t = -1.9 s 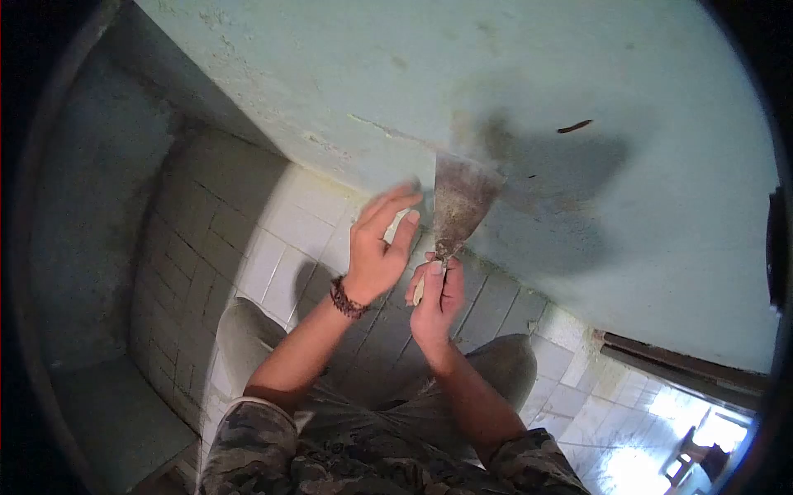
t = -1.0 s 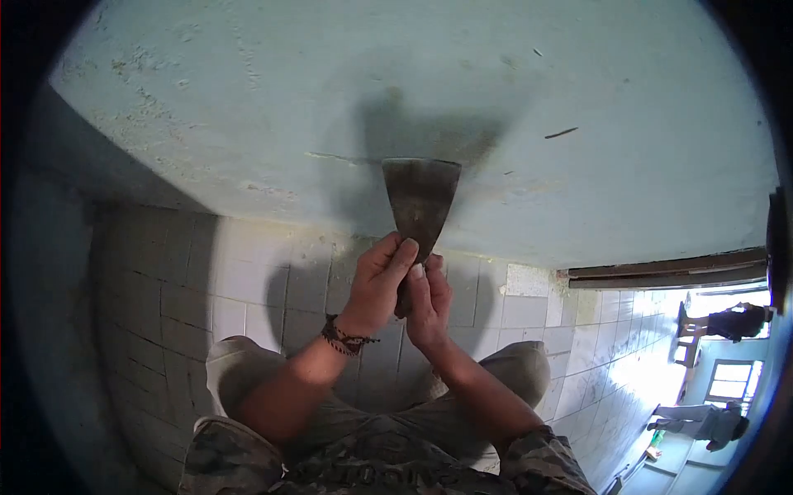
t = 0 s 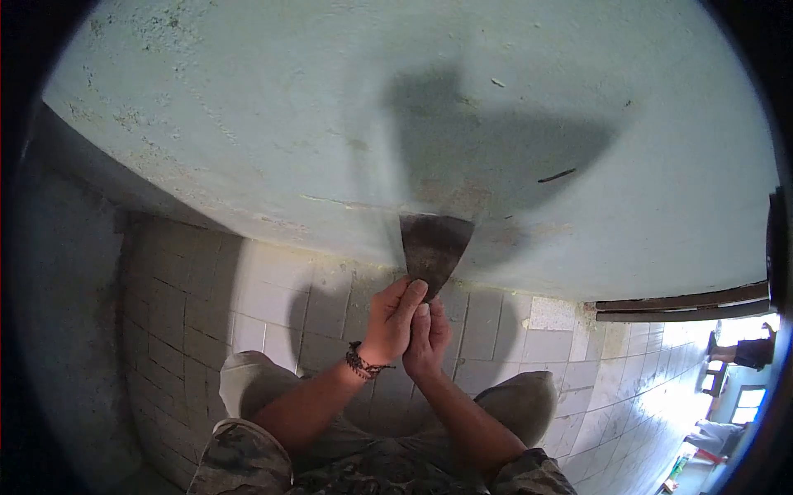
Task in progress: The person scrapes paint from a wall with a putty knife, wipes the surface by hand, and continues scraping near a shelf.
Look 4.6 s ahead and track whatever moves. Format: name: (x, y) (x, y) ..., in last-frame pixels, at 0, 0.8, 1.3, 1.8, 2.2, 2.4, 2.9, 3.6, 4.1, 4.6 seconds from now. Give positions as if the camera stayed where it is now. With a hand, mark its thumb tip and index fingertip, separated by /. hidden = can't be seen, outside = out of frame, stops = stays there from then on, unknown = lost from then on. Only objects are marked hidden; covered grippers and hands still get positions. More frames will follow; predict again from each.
metal putty knife: (430, 269) (422, 254) (432, 267) (449, 254) (446, 256) (448, 242) (451, 254) (468, 242) (482, 239) (483, 238)
left hand: (420, 282)/(425, 294) (409, 277)/(415, 288) (426, 281)/(428, 297) (441, 278)/(443, 296) (437, 281)/(431, 300) (440, 271)/(437, 300) (444, 276)/(444, 292) (461, 280)/(461, 291) (479, 274)/(477, 292) (485, 278)/(475, 282)
right hand: (419, 306)/(411, 297) (411, 303)/(398, 291) (420, 312)/(404, 299) (434, 310)/(424, 291) (426, 313)/(420, 288) (430, 315)/(420, 285) (431, 308)/(419, 295) (444, 315)/(432, 286) (465, 310)/(441, 289) (460, 303)/(444, 286)

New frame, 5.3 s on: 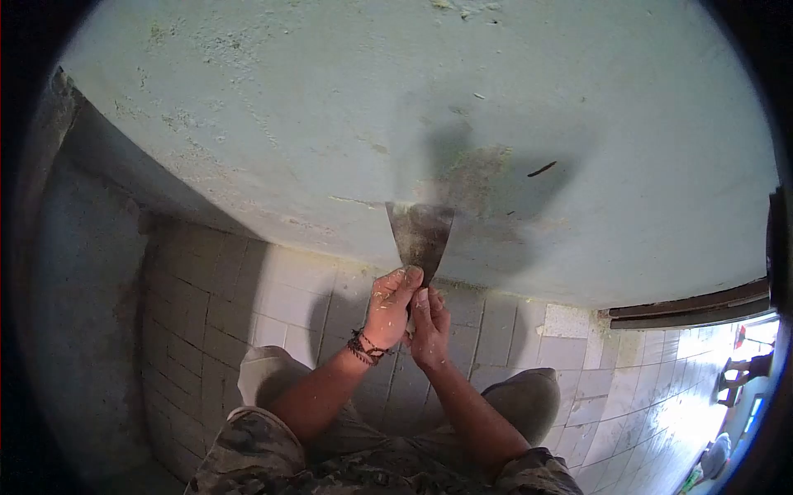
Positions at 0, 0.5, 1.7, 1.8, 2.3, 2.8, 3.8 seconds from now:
metal putty knife: (420, 250) (420, 249) (398, 252) (397, 253) (388, 251) (377, 242) (368, 250)
left hand: (415, 269)/(421, 290) (418, 264)/(421, 291) (394, 268)/(397, 290) (391, 266)/(395, 285) (381, 263)/(384, 286) (373, 266)/(376, 286) (360, 264)/(362, 288)
right hand: (417, 291)/(405, 292) (417, 288)/(403, 287) (393, 290)/(380, 286) (396, 286)/(382, 281) (384, 284)/(373, 276) (373, 286)/(360, 287) (361, 287)/(354, 286)

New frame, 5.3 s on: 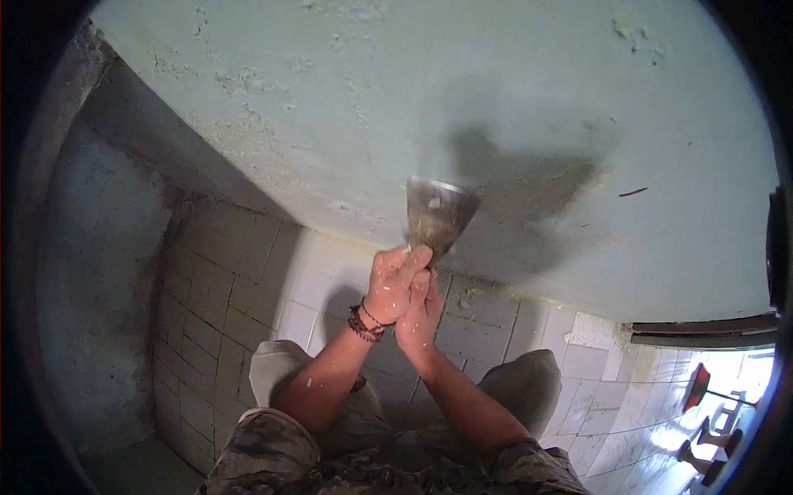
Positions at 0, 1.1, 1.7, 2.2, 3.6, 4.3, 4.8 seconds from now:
metal putty knife: (434, 234) (442, 217) (450, 233) (461, 233) (520, 244) (539, 241) (511, 246)
left hand: (422, 248)/(423, 273) (436, 237)/(426, 269) (444, 248)/(438, 279) (454, 256)/(449, 276) (525, 278)/(514, 277) (542, 262)/(527, 285) (513, 273)/(501, 292)
right hand: (418, 273)/(409, 263) (429, 273)/(411, 263) (437, 277)/(421, 267) (448, 282)/(429, 272) (506, 295)/(497, 269) (524, 292)/(508, 261) (495, 297)/(481, 275)

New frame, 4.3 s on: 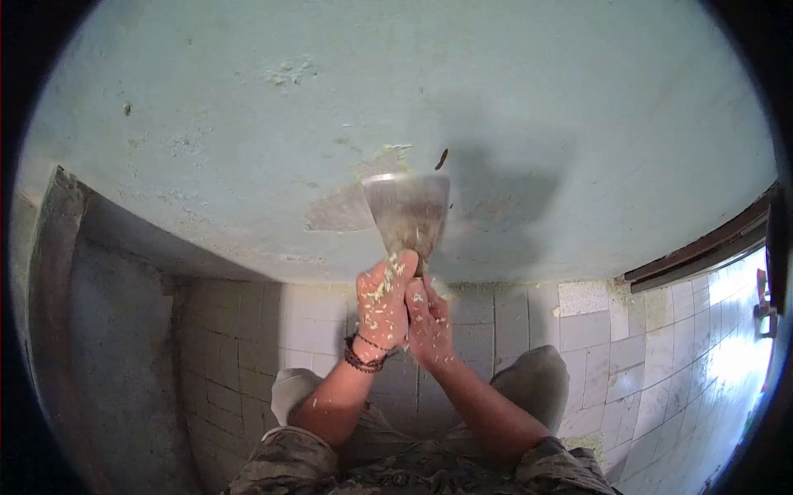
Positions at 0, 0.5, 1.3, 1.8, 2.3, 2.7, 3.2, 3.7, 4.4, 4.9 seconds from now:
metal putty knife: (411, 239) (401, 250) (413, 273) (429, 267) (438, 263) (441, 258) (443, 247) (437, 237) (424, 231) (355, 264)
left hand: (409, 257)/(411, 280) (402, 273)/(404, 293) (394, 272)/(399, 274) (426, 270)/(436, 273) (433, 267)/(441, 269) (442, 259)/(446, 262) (447, 251)/(449, 254) (436, 237)/(446, 252) (417, 238)/(433, 246) (348, 268)/(358, 264)
right hand: (409, 287)/(399, 264) (399, 298)/(392, 282) (415, 307)/(398, 324) (433, 308)/(418, 304) (424, 314)/(434, 290) (434, 308)/(431, 290) (443, 288)/(440, 268) (431, 294)/(428, 269) (428, 286)/(410, 285) (366, 316)/(362, 286)

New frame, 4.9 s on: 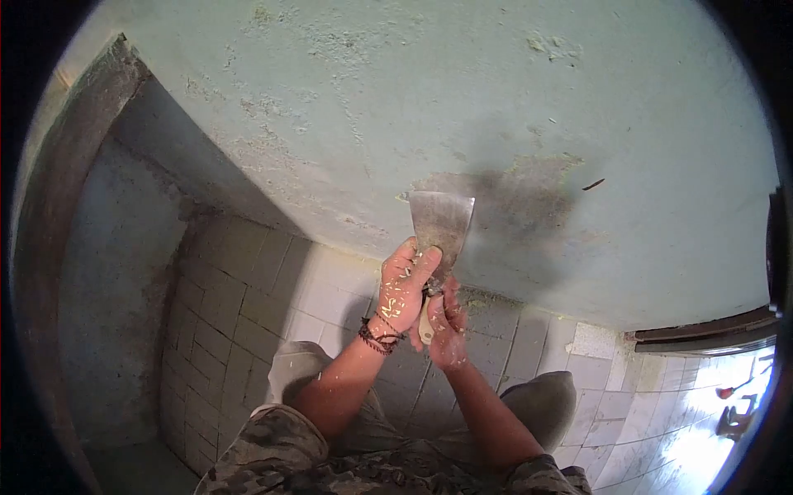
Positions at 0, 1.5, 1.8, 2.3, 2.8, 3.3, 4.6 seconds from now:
metal putty knife: (437, 246) (421, 230) (422, 242) (428, 245) (421, 236) (434, 234) (417, 229)
left hand: (434, 249)/(440, 248) (417, 233)/(428, 238) (418, 243)/(430, 246) (420, 239)/(431, 250) (417, 241)/(434, 247) (422, 231)/(444, 230) (403, 226)/(418, 223)
right hand: (433, 303)/(433, 271) (419, 287)/(414, 268) (414, 294)/(412, 274) (419, 287)/(422, 264) (424, 291)/(441, 255) (457, 297)/(463, 255) (447, 299)/(444, 261)

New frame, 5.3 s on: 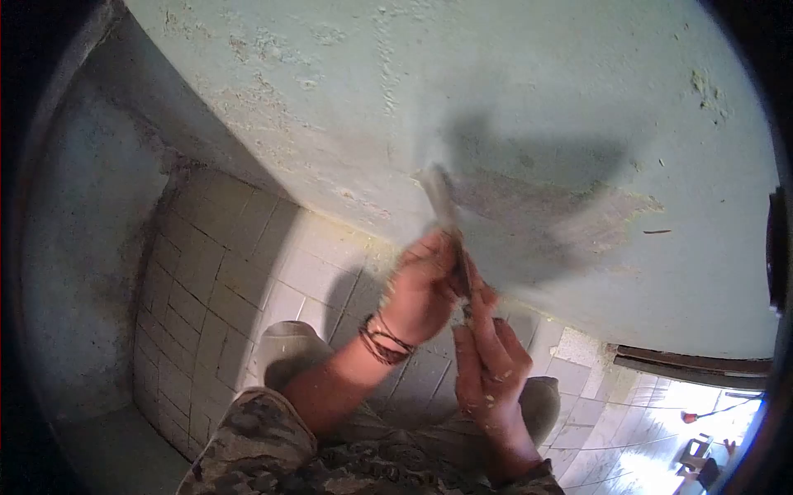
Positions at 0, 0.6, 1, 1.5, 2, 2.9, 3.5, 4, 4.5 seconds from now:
metal putty knife: (452, 238) (457, 241) (451, 239) (451, 237) (423, 228) (417, 221) (425, 244) (423, 241) (413, 227)
left hand: (444, 246)/(459, 240) (449, 241)/(454, 241) (433, 233)/(447, 243) (435, 239)/(448, 257) (410, 226)/(421, 254) (401, 217)/(416, 239) (417, 225)/(427, 223) (416, 219)/(427, 220) (407, 211)/(416, 222)
right hand: (466, 330)/(476, 291) (462, 326)/(475, 286) (455, 321)/(472, 286) (448, 323)/(464, 290) (423, 315)/(440, 282) (418, 304)/(433, 271) (416, 291)/(407, 276) (408, 275)/(409, 254) (391, 274)/(392, 256)

